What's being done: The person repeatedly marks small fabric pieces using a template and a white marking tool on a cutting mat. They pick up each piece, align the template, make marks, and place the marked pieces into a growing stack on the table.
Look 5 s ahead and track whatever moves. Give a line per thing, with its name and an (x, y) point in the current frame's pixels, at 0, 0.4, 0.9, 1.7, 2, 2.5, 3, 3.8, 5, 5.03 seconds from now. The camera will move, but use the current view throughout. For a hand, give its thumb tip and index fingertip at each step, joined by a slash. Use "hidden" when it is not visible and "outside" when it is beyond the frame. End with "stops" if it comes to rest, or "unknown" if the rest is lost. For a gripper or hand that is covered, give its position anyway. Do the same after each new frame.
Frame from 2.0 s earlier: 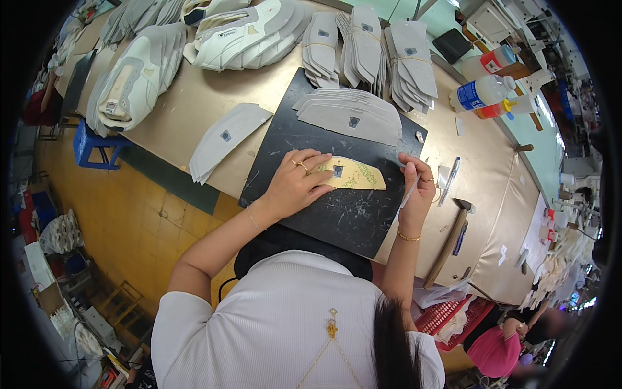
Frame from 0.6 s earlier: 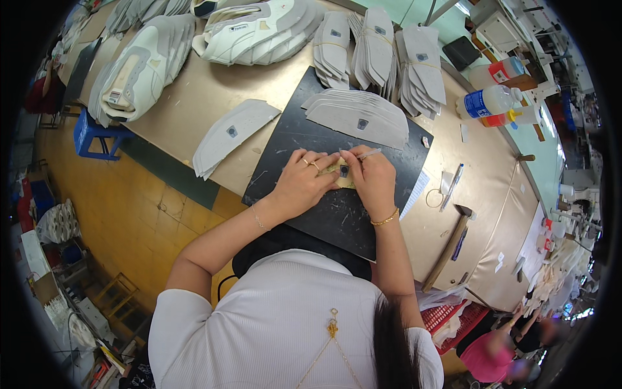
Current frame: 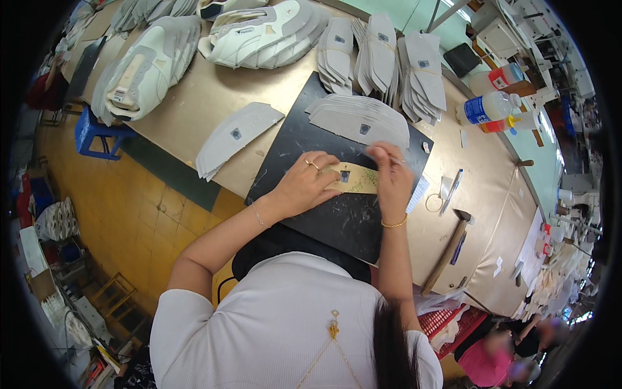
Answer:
yellow template with cutout: (351, 179) (270, 139) (337, 210) (354, 190) (353, 189) (349, 190) (352, 190) (255, 136) (357, 191) (357, 192)
white marking pen: (397, 161) (386, 160) (390, 194) (402, 203) (397, 198) (381, 179) (369, 176) (391, 162) (408, 204) (407, 205)
gray fabric piece with logo: (345, 176) (231, 128) (241, 132) (241, 132) (241, 132) (241, 132) (241, 132) (241, 132) hidden hidden
gray fabric piece with logo: (363, 128) (363, 128) (348, 173) (348, 185) (348, 185) (349, 185) (350, 185) (274, 117) (248, 135) (248, 135)
gray fabric piece with logo: hidden hidden (366, 129) (366, 129) (366, 129) (366, 129) (366, 129) (366, 129) (352, 187) (351, 186)
left hand: (336, 193)/(336, 179) (259, 163)/(250, 148) (314, 218)/(312, 209) (335, 202)/(340, 185) (334, 202)/(340, 186) (337, 201)/(341, 186) (340, 201)/(343, 186) (243, 158)/(233, 145) (337, 206)/(340, 190) (337, 205)/(340, 189)
right hand: (378, 149)/(373, 149) (389, 148)/(397, 133) (378, 174)/(379, 175) (398, 177)/(399, 169) (376, 175)/(374, 168) (357, 171)/(360, 174) (353, 170)/(359, 174) (389, 151)/(399, 142) (402, 186)/(404, 179) (402, 186)/(404, 177)

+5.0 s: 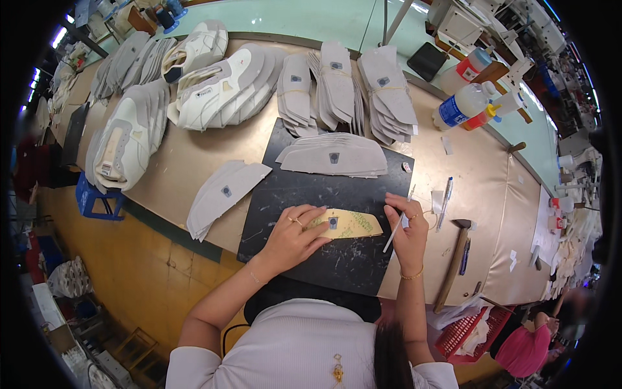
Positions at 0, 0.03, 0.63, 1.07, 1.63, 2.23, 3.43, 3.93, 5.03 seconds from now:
yellow template with cutout: (343, 224) (343, 224) (337, 224) (337, 222) (342, 219) (228, 188) (334, 223) (332, 220) (324, 224)
white marking pen: (397, 226) (396, 226) (372, 211) (357, 203) (361, 199) (366, 174) (393, 218) (381, 227) (339, 202)
gray fabric piece with logo: (333, 223) (333, 222) (332, 220) (329, 219) (328, 221) (239, 168) (208, 195) stops
gray fabric piece with logo: (333, 159) (333, 159) (333, 159) (333, 159) (333, 159) (333, 159) (323, 223) stops
left hand: (326, 242)/(326, 226) (326, 241)/(326, 225) (328, 236)/(327, 221) (329, 233)/(328, 216) (334, 233)/(332, 221) (227, 213)/(216, 207) (320, 242)/(318, 228) (320, 238)/(316, 224) (320, 237)/(316, 225)
right hand: (387, 209)/(388, 200) (387, 208)/(387, 199) (341, 206)/(343, 210) (332, 202)/(339, 205) (348, 195)/(348, 197) (362, 166)/(372, 144) (387, 199)/(385, 189) (377, 202)/(375, 192) (315, 205)/(325, 206)

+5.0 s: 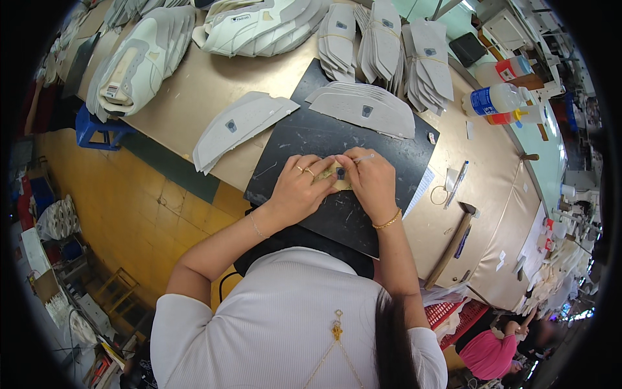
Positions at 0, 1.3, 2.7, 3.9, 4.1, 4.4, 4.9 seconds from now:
yellow template with cutout: (340, 178) (266, 132) (357, 238) (345, 186) stops
white marking pen: (361, 159) (389, 143) (371, 205) (404, 178) (405, 192) (374, 174) (364, 171)
gray fabric piece with logo: (340, 173) (256, 112) (233, 124) stops
gray fabric piece with logo: (365, 112) (364, 115) (324, 186) (335, 183) (336, 182) (337, 181) (343, 181)
left hand: (334, 191)/(332, 178) (253, 158)/(246, 144) (332, 245)/(335, 234) (324, 201)/(325, 186) (325, 201)/(326, 186) (327, 200)/(328, 185) (333, 199)/(334, 184)
right hand: (337, 157)/(345, 159) (388, 129)/(393, 118) (363, 185)/(364, 180) (407, 177)/(395, 164) (389, 176)/(380, 166) (346, 171)/(348, 172) (345, 171)/(347, 171)

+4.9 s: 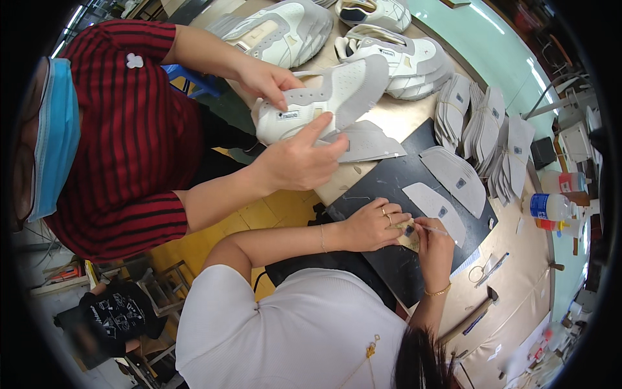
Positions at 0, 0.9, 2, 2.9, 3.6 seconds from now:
yellow template with cutout: (408, 234) (405, 236) (406, 235) (411, 235) (413, 223)
white marking pen: (431, 230) (424, 234) (425, 236) (452, 232) (468, 259)
gray fabric piece with logo: (408, 231) (407, 234) (408, 233) (409, 231) (411, 219)
left hand: (395, 243)/(402, 230) (397, 244)/(402, 230) (396, 244)/(402, 230) (394, 244)/(400, 230) (391, 230)/(393, 218)
right hand: (417, 224)/(418, 224) (414, 222)/(420, 230) (415, 226)/(417, 227) (426, 221)/(427, 227) (459, 235)/(456, 230)

